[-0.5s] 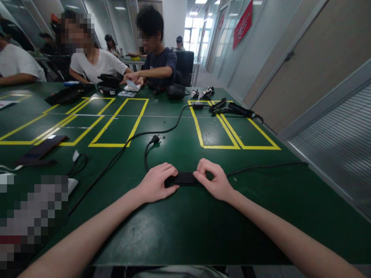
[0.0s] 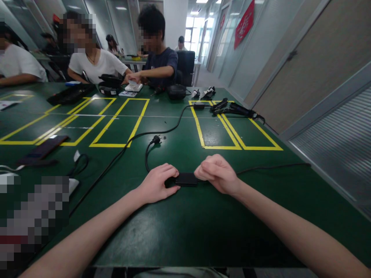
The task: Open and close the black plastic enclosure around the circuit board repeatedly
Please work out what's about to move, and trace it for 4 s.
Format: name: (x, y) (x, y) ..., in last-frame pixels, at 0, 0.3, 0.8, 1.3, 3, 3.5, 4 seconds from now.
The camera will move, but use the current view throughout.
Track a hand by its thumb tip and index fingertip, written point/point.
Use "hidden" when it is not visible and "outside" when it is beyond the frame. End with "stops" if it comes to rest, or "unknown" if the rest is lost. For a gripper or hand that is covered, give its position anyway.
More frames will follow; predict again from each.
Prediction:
black plastic enclosure lid: (186, 178) (179, 178) (181, 179) (234, 132) (260, 140) (261, 140) (244, 144)
black plastic enclosure base: (186, 184) (184, 184) (180, 184) (233, 135) (256, 144) (252, 144) (235, 145)
circuit board with black power cord: hidden hidden hidden hidden hidden (260, 143) (243, 145)
left hand: (177, 186)/(176, 182) (178, 185)/(176, 184) (179, 185)/(178, 183) (173, 177)/(182, 169) (176, 182)/(182, 179) stops
right hand: (197, 166)/(214, 179) (172, 184)/(192, 188) (184, 190)/(182, 183) (235, 136)/(238, 136) (260, 142)/(261, 139) (255, 143)/(267, 131) (238, 148)/(240, 143)

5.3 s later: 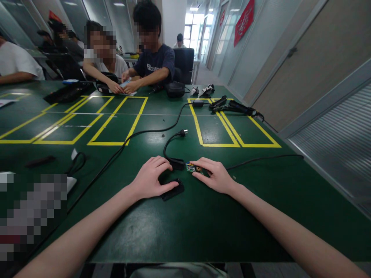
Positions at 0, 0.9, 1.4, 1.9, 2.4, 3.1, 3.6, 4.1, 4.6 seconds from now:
black plastic enclosure base: (173, 192) (177, 192) (177, 192) (177, 192) (178, 179) stops
circuit board with black power cord: (194, 168) (178, 178) (176, 173) (176, 191) (177, 178) stops
left hand: (178, 184)/(174, 173) (170, 175)/(161, 178) (169, 172)/(159, 175) (167, 192)/(161, 192) (165, 178)/(164, 179) (166, 177)/(161, 181) (168, 175)/(158, 179) (169, 173)/(171, 163) (169, 168)/(168, 162)
right hand: (193, 173)/(188, 166) (184, 181)/(178, 168) (190, 172)/(190, 174) (192, 187)/(193, 190) (192, 176)/(188, 176) (190, 175)/(187, 179) (187, 172)/(191, 177) (188, 172)/(183, 165) (188, 168)/(185, 164)

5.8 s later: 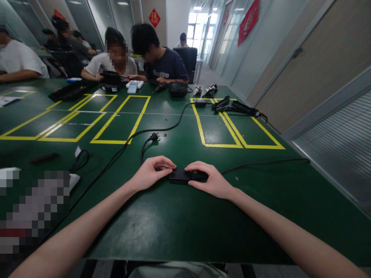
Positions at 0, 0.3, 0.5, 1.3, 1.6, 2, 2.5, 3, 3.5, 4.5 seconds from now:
black plastic enclosure lid: (180, 175) (180, 175) (181, 175) (182, 175) (180, 178) (182, 180) (187, 182) (186, 182) (191, 183) (257, 128)
black plastic enclosure base: (180, 181) (180, 181) (181, 181) (182, 180) (180, 182) (182, 184) (187, 187) (186, 188) (191, 188) (255, 131)
left hand: (174, 172)/(174, 168) (173, 171)/(175, 171) (172, 171)/(176, 173) (173, 180)/(179, 172) (178, 182)/(179, 175) (182, 186)/(183, 174) (184, 190)/(192, 175) (181, 187)/(187, 176) (186, 190)/(190, 177) (181, 187)/(188, 183)
right hand: (189, 182)/(184, 173) (189, 183)/(185, 175) (189, 183)/(185, 174) (186, 182)/(184, 174) (185, 185)/(185, 177) (184, 187)/(181, 177) (186, 190)/(185, 181) (190, 188)/(184, 178) (191, 191)/(186, 180) (254, 132)/(264, 137)

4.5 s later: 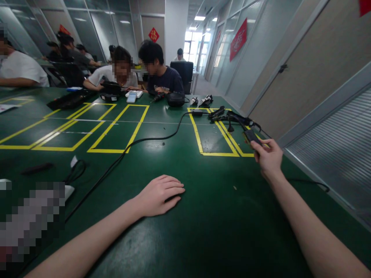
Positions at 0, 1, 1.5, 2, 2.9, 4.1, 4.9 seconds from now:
black plastic enclosure lid: (252, 137) (260, 147) (261, 149) (263, 151) hidden (187, 176) (185, 173)
black plastic enclosure base: (250, 140) (259, 151) (258, 152) (256, 153) hidden (183, 195) (183, 195)
circuit board with black power cord: hidden hidden hidden (258, 152) hidden (189, 191) (185, 186)
left hand: (180, 198)/(187, 193) (180, 197)/(185, 194) (180, 197)/(184, 195) (179, 197)/(184, 195) (179, 196)/(184, 193) (190, 202)/(192, 180) (176, 186)/(177, 185)
right hand: (250, 141)/(260, 146) (253, 150)/(267, 143) unknown

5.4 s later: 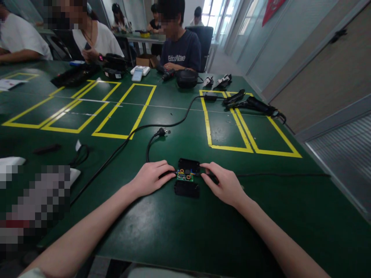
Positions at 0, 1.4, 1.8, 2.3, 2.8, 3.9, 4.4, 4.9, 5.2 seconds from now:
black plastic enclosure lid: (189, 164) (189, 164) (189, 164) (187, 168) (187, 170) (186, 173) (186, 181) stops
circuit board with black power cord: (185, 175) (185, 185) (185, 184) (185, 182) (185, 182) (185, 182) hidden hidden hidden
left hand: (174, 174)/(174, 173) (174, 181)/(170, 184) (175, 182)/(170, 182) (174, 179)/(180, 171) (174, 173)/(177, 164) (175, 165)/(174, 164) (176, 173)/(178, 170) (179, 188)/(180, 181) (180, 186)/(182, 175)
right hand: (201, 175)/(197, 170) (197, 179)/(203, 191) (197, 180)/(199, 185) (197, 174)/(195, 167) (194, 173)/(196, 165) (196, 173)/(194, 170) (199, 171)/(194, 173) (193, 184)/(189, 178) (188, 187)/(181, 174)

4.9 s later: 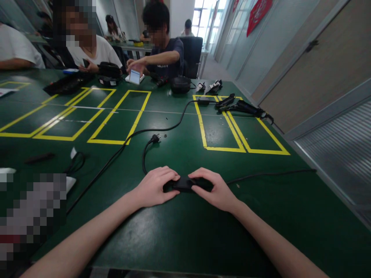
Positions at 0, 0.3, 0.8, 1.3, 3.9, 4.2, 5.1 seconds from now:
black plastic enclosure lid: (184, 182) (183, 182) (185, 184) (180, 183) (268, 143) (269, 146) (266, 146)
black plastic enclosure base: (184, 189) (183, 188) (185, 190) (183, 190) (260, 150) (261, 151) (258, 148)
left hand: (177, 191)/(178, 184) (178, 189)/(181, 178) (182, 191)/(182, 179) (186, 189)/(176, 187) (180, 190)/(186, 182) (180, 189)/(186, 183) (179, 188)/(183, 185)
right hand: (191, 186)/(187, 181) (186, 190)/(179, 177) (185, 193)/(183, 183) (191, 192)/(183, 183) (270, 143)/(271, 143) (271, 144)/(278, 142) (256, 148)/(263, 147)

